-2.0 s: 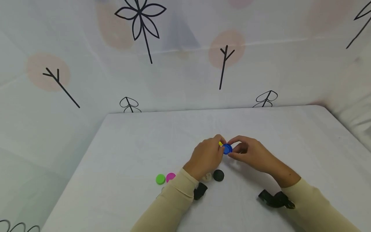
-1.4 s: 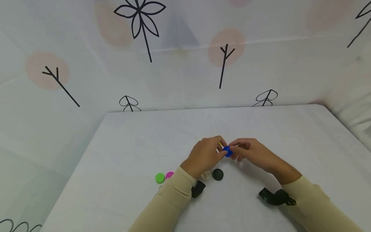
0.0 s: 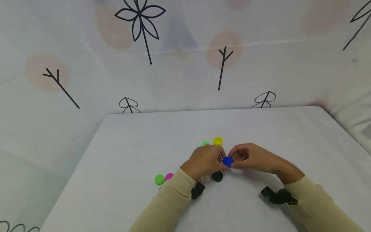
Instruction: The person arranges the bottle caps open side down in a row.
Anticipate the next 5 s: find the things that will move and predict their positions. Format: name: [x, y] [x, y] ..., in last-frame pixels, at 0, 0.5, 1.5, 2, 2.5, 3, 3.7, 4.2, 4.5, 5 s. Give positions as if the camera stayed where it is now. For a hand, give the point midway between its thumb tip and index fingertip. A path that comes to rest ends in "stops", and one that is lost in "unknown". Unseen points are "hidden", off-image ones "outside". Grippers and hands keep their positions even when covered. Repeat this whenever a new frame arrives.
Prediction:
blue bottle cap: [228, 162] [229, 168] [229, 172] stops
left hand: [232, 165] [232, 172] [232, 177] [233, 177] [232, 176] [232, 168] [218, 146] stops
right hand: [236, 163] [238, 170] [238, 174] [238, 175] [238, 175] [238, 175] [233, 147] [224, 143] stops

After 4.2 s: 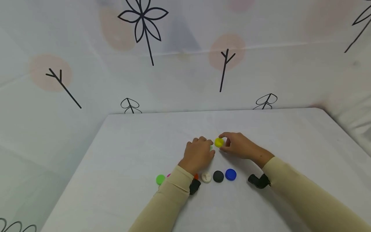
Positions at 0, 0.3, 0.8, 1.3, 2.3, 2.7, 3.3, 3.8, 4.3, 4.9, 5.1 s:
yellow bottle cap: [219, 142] [218, 145] [219, 145] [220, 145] [227, 145] [230, 146] [234, 151] [236, 155] [237, 156] [239, 158] [239, 160]
left hand: [219, 148] [219, 149] [220, 147] [221, 143] [228, 144] [231, 145] [235, 150] [239, 153] [240, 156] [243, 161] [243, 163]
right hand: [225, 144] [225, 147] [225, 147] [226, 146] [234, 147] [237, 149] [240, 153] [243, 151] [244, 153] [246, 159] [247, 162]

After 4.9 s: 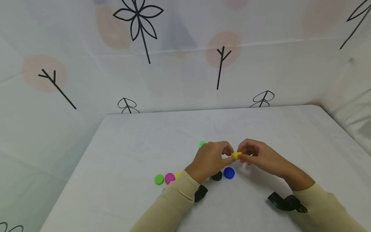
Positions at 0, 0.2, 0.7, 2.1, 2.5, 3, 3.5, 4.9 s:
yellow bottle cap: [236, 155] [237, 157] [239, 161] [241, 171] stops
left hand: [240, 158] [241, 159] [243, 164] [245, 174] [245, 175] [245, 175] [241, 166] [204, 146]
right hand: [244, 156] [244, 158] [246, 162] [247, 174] [247, 175] [247, 176] [246, 170] [210, 148]

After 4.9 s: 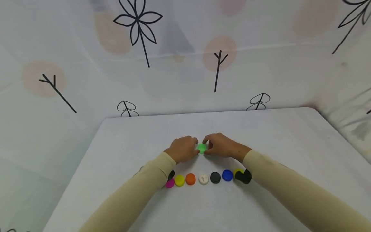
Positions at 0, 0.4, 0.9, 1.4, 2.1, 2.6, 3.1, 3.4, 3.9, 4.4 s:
light green bottle cap: [202, 148] [202, 148] [202, 147] [207, 142] [211, 146] [218, 149] [228, 153] [234, 156] [245, 162] [249, 167]
left hand: [204, 148] [203, 150] [205, 148] [210, 145] [216, 148] [222, 150] [231, 155] [238, 159] [249, 164] [252, 169]
right hand: [209, 150] [208, 151] [208, 149] [213, 146] [217, 145] [224, 147] [236, 154] [242, 157] [251, 165] [256, 170]

